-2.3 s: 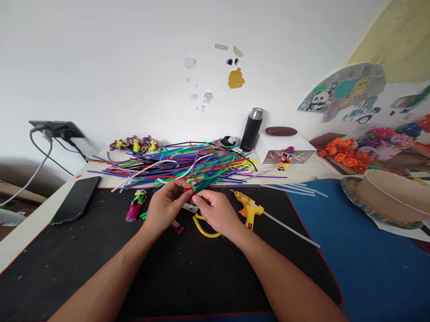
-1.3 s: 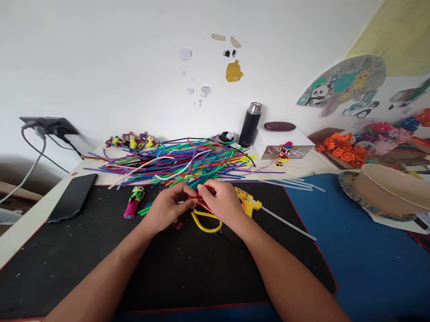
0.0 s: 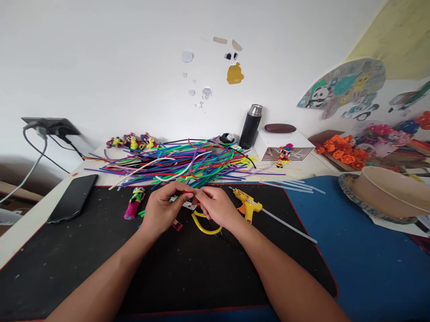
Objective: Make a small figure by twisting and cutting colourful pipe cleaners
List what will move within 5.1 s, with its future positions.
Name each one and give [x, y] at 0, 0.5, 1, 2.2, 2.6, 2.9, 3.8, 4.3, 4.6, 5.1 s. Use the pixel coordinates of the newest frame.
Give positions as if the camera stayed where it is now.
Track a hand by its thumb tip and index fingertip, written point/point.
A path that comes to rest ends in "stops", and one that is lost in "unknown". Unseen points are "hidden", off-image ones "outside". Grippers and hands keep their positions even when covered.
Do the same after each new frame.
left hand: [192, 192]/[192, 193] [195, 189]/[191, 189] [194, 189]/[190, 189] [194, 194]/[190, 190] [197, 195]/[192, 192] [195, 191]/[194, 189] [193, 192]/[189, 193] [190, 187]/[195, 189] [192, 191]/[193, 191] [193, 192]/[197, 186]
right hand: [194, 189]/[196, 205] [188, 196]/[187, 211] [189, 197]/[187, 211] [195, 191]/[195, 195] [196, 192]/[196, 196] [198, 188]/[198, 193] [197, 190]/[198, 195] [198, 188]/[199, 194] [196, 190]/[199, 195] [196, 186]/[202, 192]

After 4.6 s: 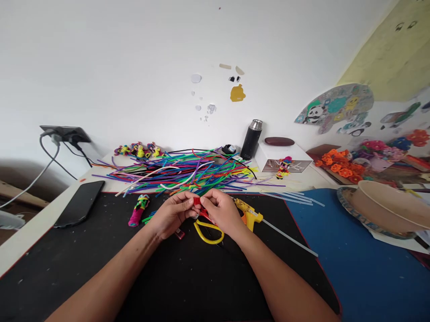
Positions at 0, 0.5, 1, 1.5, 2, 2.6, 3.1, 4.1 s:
small red pipe cleaner piece: [197, 200] [199, 198] [198, 202] [198, 200] [198, 204] [194, 193] [194, 198] [183, 186]
left hand: [196, 200]/[197, 200] [198, 201]/[200, 195] [200, 204]/[202, 200] [197, 199]/[203, 198] [197, 200]/[201, 202] [194, 196]/[198, 190] [196, 195]/[196, 196] [184, 187]/[185, 187]

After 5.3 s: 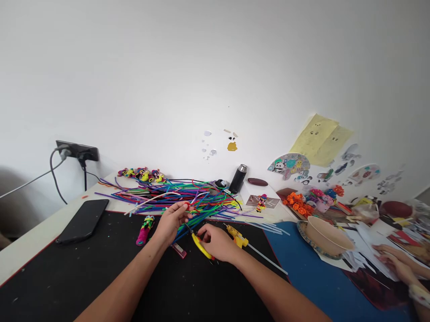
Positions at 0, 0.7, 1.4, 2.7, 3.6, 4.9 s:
small red pipe cleaner piece: [187, 207] [187, 206] [188, 206] [190, 208] [197, 217] [192, 210]
scissors with red and yellow handles: [199, 242] [206, 241] [208, 262] [206, 245] [202, 239] [203, 246]
blue pipe cleaner: [184, 233] [180, 230] [185, 241] [182, 224] [188, 213] [183, 226]
left hand: [190, 204]/[188, 206] [188, 205]/[188, 203] [190, 206]/[188, 205] [191, 208]/[189, 208] [201, 217]/[196, 216] [193, 209]/[191, 208]
right hand: [199, 245]/[198, 238] [206, 234]/[198, 241] [215, 252]/[199, 261] [207, 238]/[199, 246] [196, 231]/[196, 241] [197, 253]/[200, 243]

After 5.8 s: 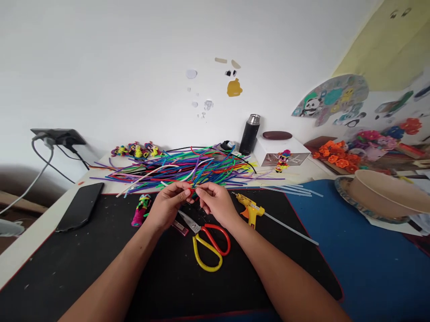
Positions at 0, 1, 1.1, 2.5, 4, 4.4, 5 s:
left hand: [191, 191]/[190, 188] [199, 195]/[196, 192] [199, 195]/[196, 192] [198, 195]/[194, 194] [194, 193]/[198, 193] [195, 195]/[200, 196] [194, 195]/[194, 196]
right hand: [194, 188]/[195, 192] [201, 194]/[201, 196] [200, 195]/[201, 196] [199, 195]/[199, 197] [199, 190]/[200, 194] [199, 191]/[202, 195] [199, 195]/[202, 195]

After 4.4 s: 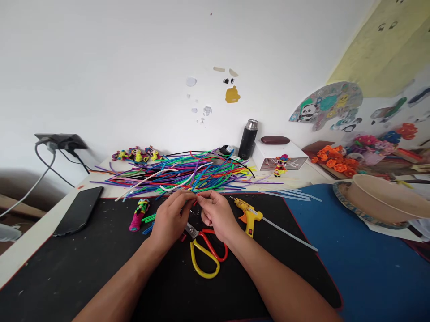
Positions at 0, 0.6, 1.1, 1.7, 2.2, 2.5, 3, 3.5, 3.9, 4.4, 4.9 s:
left hand: [193, 199]/[198, 200] [193, 200]/[193, 200] [197, 198]/[195, 196] [195, 201]/[194, 201] [194, 195]/[188, 194] [196, 197]/[191, 197] [197, 197]/[193, 198] [193, 194]/[188, 196] [195, 196]/[191, 199] [196, 197]/[192, 199] [198, 199]/[194, 201]
right hand: [197, 195]/[200, 199] [197, 199]/[200, 199] [196, 198]/[200, 198] [197, 197]/[201, 201] [203, 189]/[199, 196] [199, 192]/[200, 200] [199, 193]/[201, 200] [198, 193]/[198, 200] [198, 199]/[198, 201] stops

